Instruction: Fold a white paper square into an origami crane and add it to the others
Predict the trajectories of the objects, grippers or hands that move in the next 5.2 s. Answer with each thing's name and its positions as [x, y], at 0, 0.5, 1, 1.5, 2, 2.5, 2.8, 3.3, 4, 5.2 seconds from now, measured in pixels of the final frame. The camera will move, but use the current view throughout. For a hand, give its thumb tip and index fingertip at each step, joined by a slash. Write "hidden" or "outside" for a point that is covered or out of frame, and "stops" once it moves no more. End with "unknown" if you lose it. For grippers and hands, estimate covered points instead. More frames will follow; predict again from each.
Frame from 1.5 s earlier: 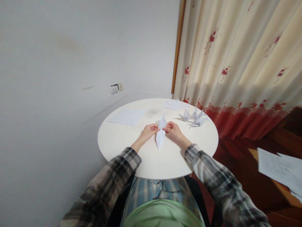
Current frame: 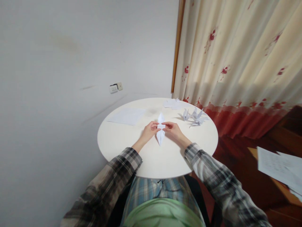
white folded paper crane: [161, 129] [160, 129] [160, 130] [160, 128] [161, 122] [162, 120] [160, 122] [159, 125] [160, 125] [163, 133]
left hand: [161, 129]/[159, 125] [160, 127]/[160, 126] [159, 126]/[160, 126] [159, 126]/[160, 124] [159, 126]/[160, 125] [160, 127]/[157, 124] [162, 130]/[160, 126] [160, 128]/[160, 128] [163, 130]/[162, 128] [166, 135]/[166, 138]
right hand: [163, 129]/[162, 125] [163, 128]/[161, 124] [163, 126]/[161, 126] [163, 126]/[160, 124] [164, 125]/[162, 124] [165, 125]/[168, 121] [163, 127]/[163, 126] [160, 131]/[162, 131] [163, 128]/[164, 129] [162, 127]/[159, 126]

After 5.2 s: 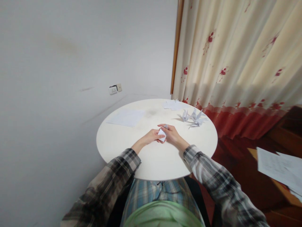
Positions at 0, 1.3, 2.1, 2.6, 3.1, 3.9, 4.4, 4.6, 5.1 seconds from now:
white folded paper crane: [162, 134] [163, 134] [161, 128] [159, 126] [160, 128] [160, 129] [161, 130] [162, 131] [163, 127]
left hand: [166, 136]/[166, 139] [167, 138]/[166, 141] [159, 131]/[159, 132] [158, 129]/[159, 129] [158, 131]/[161, 128] [156, 133]/[160, 131] [160, 133]/[162, 133] [160, 134]/[163, 134] [160, 132]/[161, 132]
right hand: [162, 128]/[158, 127] [167, 123]/[164, 125] [164, 124]/[164, 129] [161, 130]/[159, 127] [161, 128]/[159, 129] [162, 128]/[161, 130] [162, 127]/[162, 131] [162, 126]/[165, 131] [167, 123]/[165, 123]

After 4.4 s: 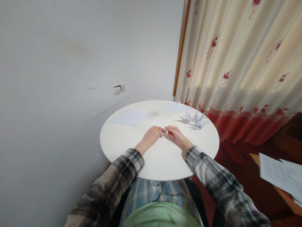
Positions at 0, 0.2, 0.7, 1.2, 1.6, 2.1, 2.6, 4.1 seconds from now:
left hand: [163, 134]/[165, 134] [163, 134]/[165, 135] [163, 133]/[163, 133] [164, 130]/[164, 132] [163, 129]/[163, 128] [161, 128]/[161, 127] [161, 129]/[163, 128] [162, 130]/[161, 131]
right hand: [166, 128]/[166, 132] [166, 128]/[168, 132] [171, 124]/[169, 124] [167, 129]/[169, 129] [167, 128]/[167, 127] [167, 129]/[167, 128] [167, 127]/[167, 126] [167, 130]/[166, 131]

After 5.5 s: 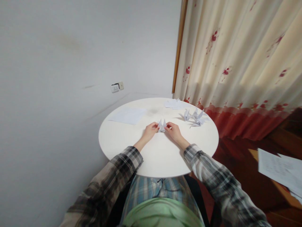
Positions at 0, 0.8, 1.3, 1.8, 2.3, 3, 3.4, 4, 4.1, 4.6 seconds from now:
left hand: [160, 128]/[160, 127] [158, 124]/[157, 123] [159, 123]/[158, 123] [162, 128]/[159, 126] [158, 123]/[155, 124] [160, 125]/[158, 124] stops

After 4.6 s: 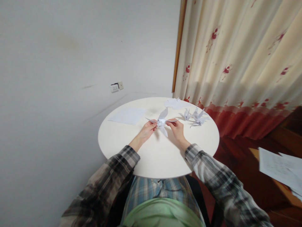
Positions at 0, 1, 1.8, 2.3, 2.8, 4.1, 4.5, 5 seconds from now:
white folded paper crane: [161, 123] [163, 123] [163, 127] [166, 129] [165, 130] [166, 128] stops
left hand: [158, 123]/[157, 123] [159, 124]/[158, 126] [161, 126]/[160, 128] [163, 126]/[159, 123] [162, 125]/[164, 122] [161, 125]/[161, 124] stops
right hand: [168, 122]/[167, 123] [167, 122]/[168, 123] [162, 125]/[161, 125] [163, 125]/[163, 125] [163, 125]/[162, 126] [164, 124]/[163, 125] [164, 123]/[164, 124] [165, 122]/[164, 123]

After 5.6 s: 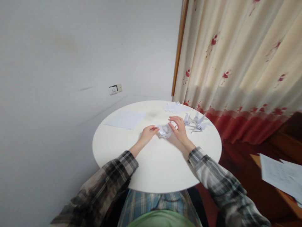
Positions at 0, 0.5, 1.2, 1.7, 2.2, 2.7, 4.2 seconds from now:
left hand: [160, 129]/[158, 130] [159, 132]/[157, 130] [157, 132]/[154, 132] [157, 131]/[155, 131] [159, 130]/[158, 126] [160, 132]/[160, 129] [163, 136]/[165, 131]
right hand: [170, 124]/[168, 121] [167, 129]/[169, 123] [168, 136]/[170, 135] [166, 132]/[168, 131] [168, 127]/[169, 128] [172, 128]/[170, 127] [170, 128]/[167, 128]

